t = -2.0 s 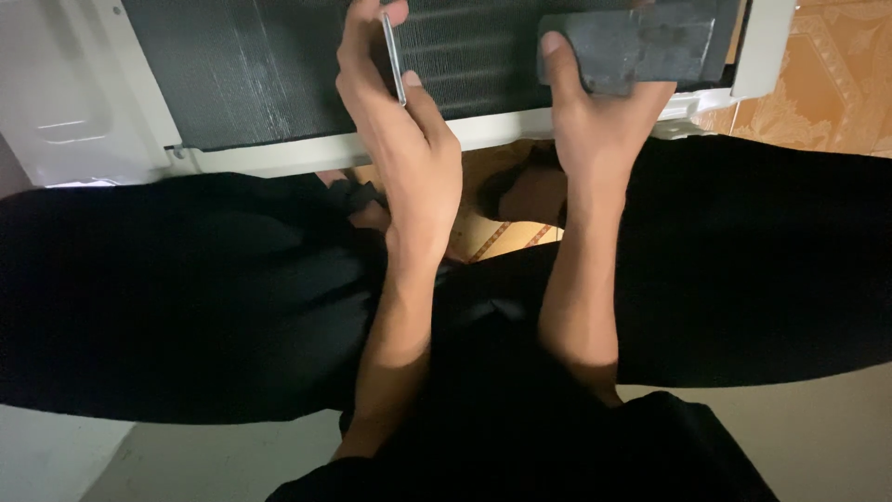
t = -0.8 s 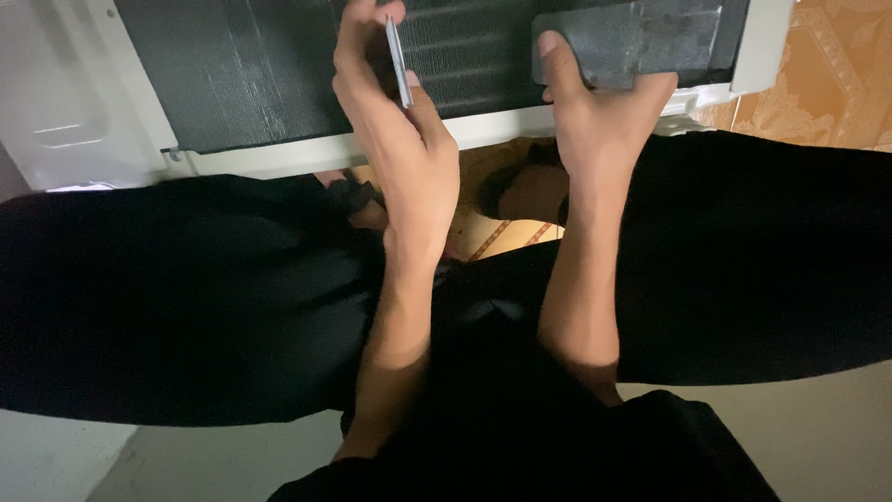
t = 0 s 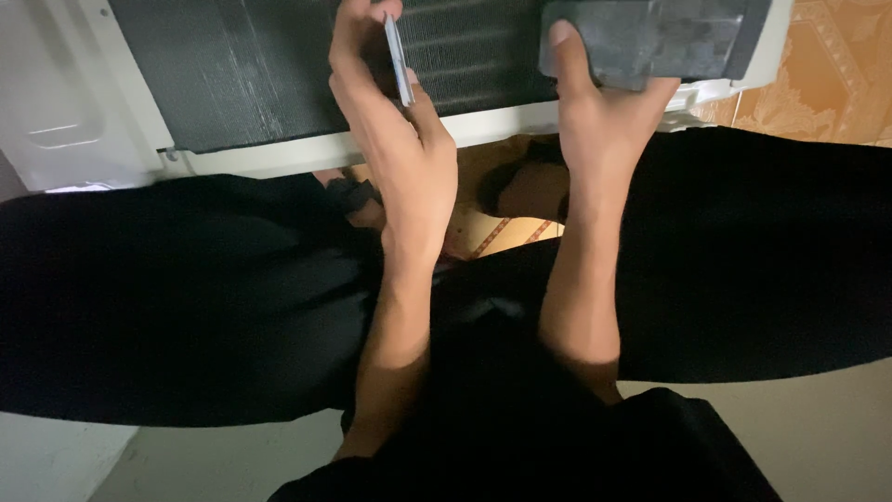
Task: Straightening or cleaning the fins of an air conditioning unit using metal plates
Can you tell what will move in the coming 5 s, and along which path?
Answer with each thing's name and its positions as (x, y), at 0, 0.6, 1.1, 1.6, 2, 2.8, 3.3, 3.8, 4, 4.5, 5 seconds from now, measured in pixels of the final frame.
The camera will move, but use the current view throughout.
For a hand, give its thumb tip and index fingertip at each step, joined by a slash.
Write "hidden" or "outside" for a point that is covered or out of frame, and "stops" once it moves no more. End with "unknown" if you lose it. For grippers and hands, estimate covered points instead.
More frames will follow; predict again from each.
metal plate with white pad: (397, 60) (407, 57) (408, 59) (358, 82) (373, 58) (374, 41) (394, 45) (394, 48) (404, 56) (416, 45) (417, 60)
long gray metal plate: (649, 39) (620, 42) (635, 40) (640, 28) outside (531, 23) (501, 47) (537, 44) (503, 42) (511, 38) (530, 39)
left hand: (418, 84)/(370, 15) (424, 99)/(370, 16) (427, 93)/(382, 12) (392, 66)/(367, 2) (388, 40)/outside (387, 46)/outside (386, 21)/outside (413, 11)/outside (426, 15)/outside (430, 37)/outside (448, 22)/outside
right hand: (567, 39)/(646, 20) (551, 41)/(617, 15) (567, 35)/(623, 22) (570, 30)/(634, 14) (555, 13)/outside (498, 4)/outside (478, 29)/(466, 26) (475, 13)/(466, 21) (474, 28)/(459, 23) (467, 24)/(461, 18) (465, 18)/(465, 11)

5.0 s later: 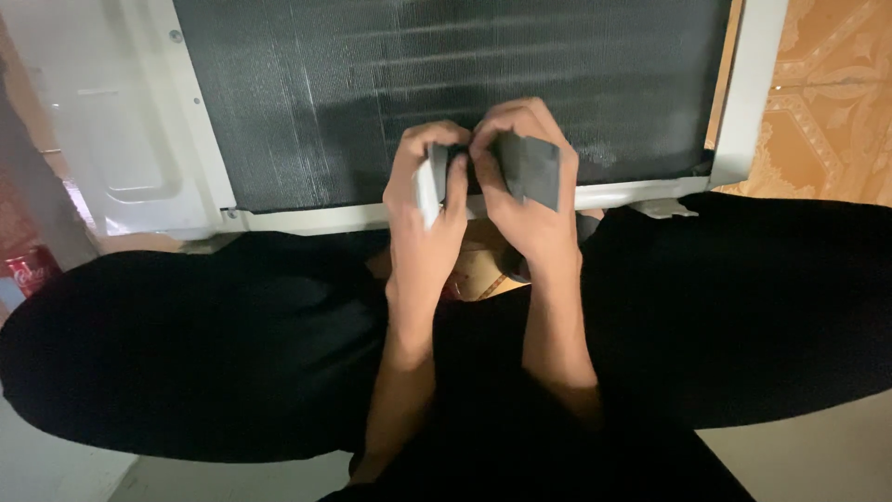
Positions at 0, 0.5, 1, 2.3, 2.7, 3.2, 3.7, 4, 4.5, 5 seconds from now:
metal plate with white pad: (433, 181) (461, 179) (445, 202) (411, 155) (390, 158) (375, 162) (378, 162) (387, 162) (413, 163) (390, 166)
long gray metal plate: (531, 169) (522, 154) (556, 168) (563, 135) (583, 150) (571, 161) (560, 158) (558, 153) (558, 146) (571, 144)
left hand: (461, 150)/(463, 135) (480, 172)/(456, 116) (482, 200)/(453, 163) (421, 166)/(357, 122) (377, 156)/(308, 122) (349, 164)/(321, 137) (364, 160)/(327, 126) (373, 159)/(340, 121) (440, 165)/(413, 114) (425, 166)/(406, 125)
right hand: (475, 146)/(476, 147) (483, 141)/(493, 121) (547, 152)/(546, 135) (566, 119)/(566, 102) (636, 125)/(600, 136) (614, 122)/(566, 122) (597, 114)/(552, 126) (576, 110)/(566, 104) (521, 137)/(518, 113) (531, 130)/(526, 118)

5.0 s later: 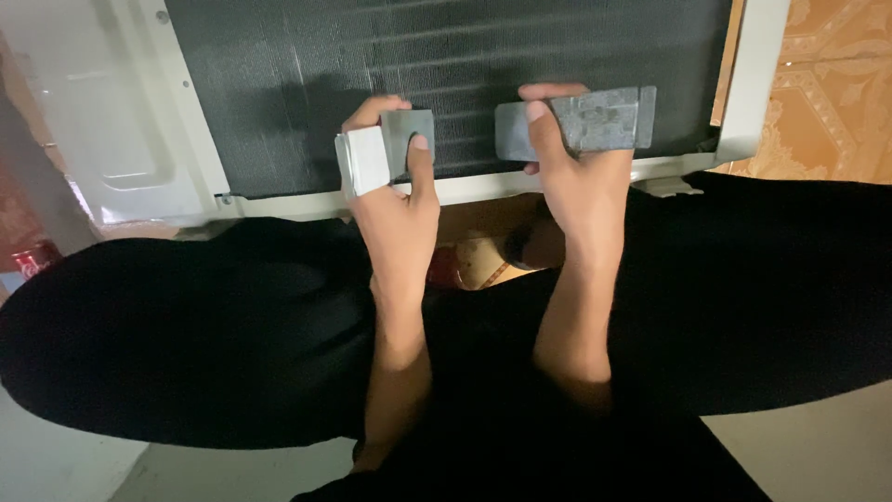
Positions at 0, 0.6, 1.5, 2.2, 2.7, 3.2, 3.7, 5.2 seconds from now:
metal plate with white pad: (386, 151) (395, 151) (451, 153) (451, 150) (425, 163) (448, 156) (320, 186) (244, 358)
long gray metal plate: (576, 124) (575, 129) (514, 130) (516, 134) (554, 137) (514, 143) (526, 212) outside
left hand: (422, 150)/(401, 107) (431, 150)/(410, 106) (456, 156)/(449, 104) (462, 163)/(443, 97) (481, 155)/(438, 101) (472, 149)/(448, 97) (309, 165)/(306, 143) (325, 333)/(308, 311)
right hand: (534, 111)/(528, 98) (532, 125)/(524, 98) (493, 115)/(486, 93) (490, 122)/(481, 108) (498, 122)/(487, 110) (488, 123)/(474, 112) (518, 159)/(489, 141) (817, 451)/(804, 429)

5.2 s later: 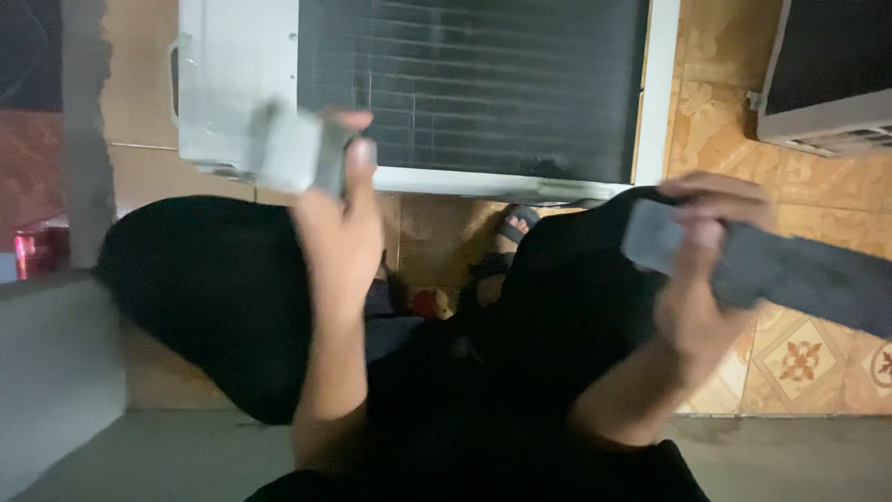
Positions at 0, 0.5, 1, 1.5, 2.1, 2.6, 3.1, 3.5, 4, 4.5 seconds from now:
metal plate with white pad: (304, 151) (146, 101) (358, 81) (370, 66) (394, 79) (376, 64) (370, 66) (406, 81) (398, 73) (391, 70)
long gray metal plate: (764, 268) (698, 128) (522, 99) (493, 58) (496, 72) (496, 64) (500, 64) (482, 78) (476, 77) (473, 75)
left hand: (365, 152)/(361, 124) (221, 108)/(202, 84) (406, 119)/(391, 73) (408, 102)/(392, 85) (419, 141)/(408, 70) (417, 126)/(402, 60) (420, 125)/(404, 61) (426, 136)/(412, 75) (425, 126)/(406, 69) (419, 123)/(403, 68)
right hand: (695, 218)/(686, 212) (645, 116)/(662, 101) (472, 125)/(493, 89) (449, 98)/(458, 56) (450, 113)/(461, 66) (453, 106)/(469, 59) (452, 115)/(468, 62) (441, 124)/(454, 73) (435, 124)/(447, 72) (433, 124)/(445, 68)

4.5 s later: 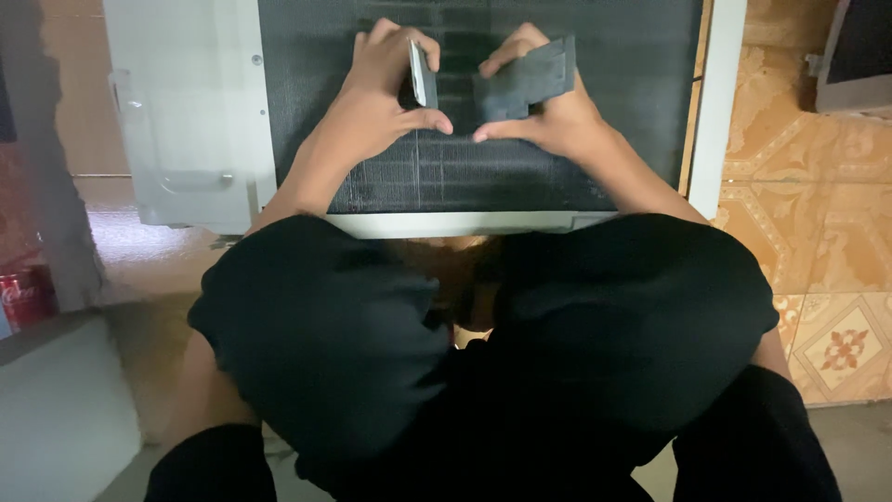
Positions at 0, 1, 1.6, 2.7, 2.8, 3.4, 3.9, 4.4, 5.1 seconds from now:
metal plate with white pad: (422, 78) (440, 83) (426, 79) (419, 65) (424, 67) (428, 69) (428, 73) (431, 73) (422, 65)
long gray metal plate: (525, 81) (499, 74) (508, 70) (499, 64) (488, 68) (465, 65) (468, 59) (457, 61) (460, 52)
left hand: (457, 141)/(437, 76) (464, 140)/(449, 77) (451, 135)/(447, 59) (439, 116)/(440, 36) (438, 117)/(442, 35) (446, 121)/(433, 54) (444, 117)/(433, 55) (442, 114)/(427, 50) (436, 108)/(425, 50)
right hand: (474, 141)/(490, 73) (459, 132)/(463, 65) (455, 132)/(466, 58) (445, 130)/(456, 50) (445, 131)/(451, 54) (441, 121)/(442, 38) (435, 120)/(443, 46) (436, 112)/(437, 43) (441, 109)/(441, 42)

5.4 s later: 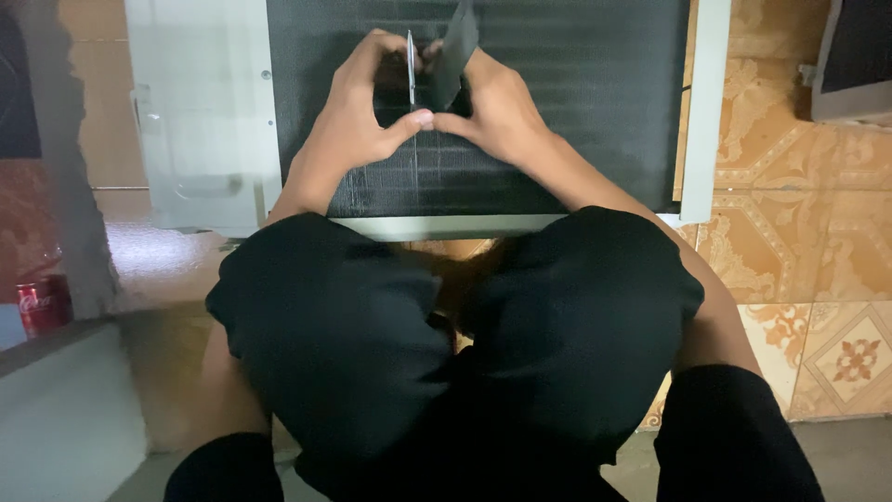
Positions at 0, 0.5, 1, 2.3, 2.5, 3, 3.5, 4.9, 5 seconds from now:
metal plate with white pad: (411, 71) (422, 64) (449, 89) (139, 71) (43, 374) (262, 175) (362, 128) (371, 123) (371, 122)
long gray metal plate: (454, 56) (451, 65) (481, 49) (631, 59) (805, 160) (601, 231) (515, 140) (493, 127) (493, 127)
left hand: (430, 113)/(416, 53) (436, 118)/(418, 40) (432, 115)/(429, 53) (145, 124)/(182, 105) (88, 268)/(135, 257) (322, 166)/(219, 142) (405, 128)/(374, 106) (407, 126)/(397, 125) (408, 126)/(398, 126)
right hand: (422, 121)/(430, 56) (426, 121)/(432, 51) (450, 122)/(454, 68) (544, 114)/(562, 62) (758, 177)/(777, 107) (535, 217)/(557, 186) (491, 140)/(518, 129) (470, 132)/(505, 122) (469, 130)/(477, 145)

